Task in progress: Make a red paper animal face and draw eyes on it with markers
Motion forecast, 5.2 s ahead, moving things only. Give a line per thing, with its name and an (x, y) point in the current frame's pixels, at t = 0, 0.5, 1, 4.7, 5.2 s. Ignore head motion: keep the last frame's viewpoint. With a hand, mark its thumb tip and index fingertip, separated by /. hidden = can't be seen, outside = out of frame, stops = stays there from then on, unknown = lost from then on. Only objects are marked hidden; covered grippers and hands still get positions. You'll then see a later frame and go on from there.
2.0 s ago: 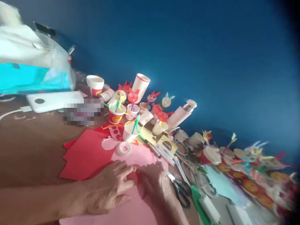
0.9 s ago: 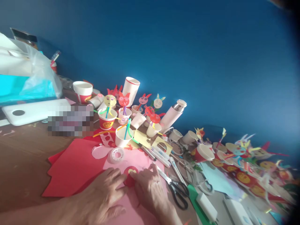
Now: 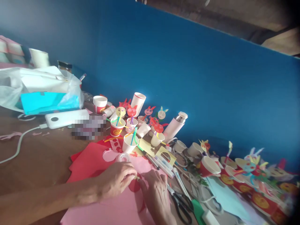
red paper animal face with yellow eyes: (135, 184) (135, 184) (137, 177) (132, 164) (133, 168)
left hand: (133, 173)/(135, 181) (136, 161)/(139, 164) (142, 172)/(140, 177) (136, 159)/(136, 163) (137, 162)/(132, 172)
right hand: (142, 179)/(140, 179) (144, 177)/(142, 180) (146, 174)/(145, 177) (151, 172)/(149, 170) (138, 172)/(135, 183)

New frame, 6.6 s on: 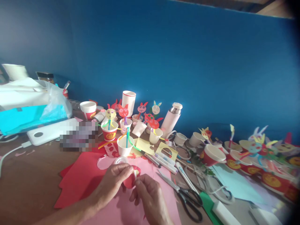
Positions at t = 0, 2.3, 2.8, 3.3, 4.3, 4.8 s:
red paper animal face with yellow eyes: (131, 177) (133, 186) (133, 186) (131, 187) (132, 191) (132, 191)
left hand: (135, 165)/(133, 182) (139, 171)/(134, 182) (138, 177)/(134, 183) (135, 181)/(128, 185) (135, 183)/(130, 188) (134, 185)/(130, 189)
right hand: (134, 176)/(133, 190) (141, 179)/(140, 187) (139, 179)/(140, 189) (136, 180)/(137, 190) (138, 184)/(139, 193) (138, 184)/(138, 193)

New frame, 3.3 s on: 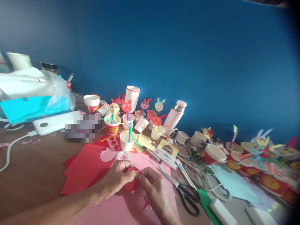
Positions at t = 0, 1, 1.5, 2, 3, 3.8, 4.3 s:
left hand: (136, 174)/(130, 177) (136, 176)/(131, 181) (136, 178)/(131, 181) (139, 177)/(133, 181) (139, 176)/(132, 181) (141, 172)/(138, 179) (140, 175)/(134, 182)
right hand: (137, 173)/(138, 183) (139, 177)/(140, 185) (139, 177)/(139, 185) (142, 175)/(137, 176) (142, 176)/(140, 179) (146, 173)/(144, 179) (144, 175)/(141, 180)

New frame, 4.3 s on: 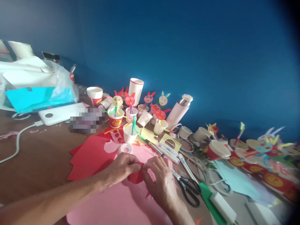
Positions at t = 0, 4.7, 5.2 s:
red paper animal face with yellow eyes: (136, 174) (138, 175) (136, 167)
left hand: (143, 167)/(137, 172) (146, 165)/(138, 174) (142, 159)/(139, 167)
right hand: (147, 167)/(144, 171) (144, 166)/(147, 156) (157, 155)/(152, 153)

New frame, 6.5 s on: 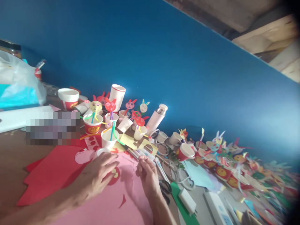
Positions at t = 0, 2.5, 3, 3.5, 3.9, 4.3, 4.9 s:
red paper animal face with yellow eyes: (113, 176) (106, 172) stops
left hand: (111, 169)/(120, 165) (115, 193)/(116, 197) (115, 190)/(115, 195) (114, 166)/(114, 173) unknown
right hand: (142, 158)/(139, 160) (165, 175)/(156, 171) (164, 177)/(155, 175) (159, 173)/(154, 172) (128, 175)/(119, 171) (126, 173)/(119, 168) (124, 183)/(114, 178)

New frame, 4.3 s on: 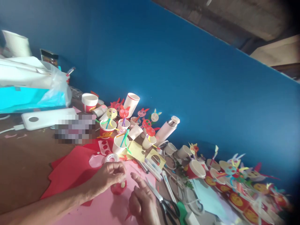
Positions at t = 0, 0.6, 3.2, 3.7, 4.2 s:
right hand: (135, 184)/(128, 176) (133, 195)/(123, 187) unknown

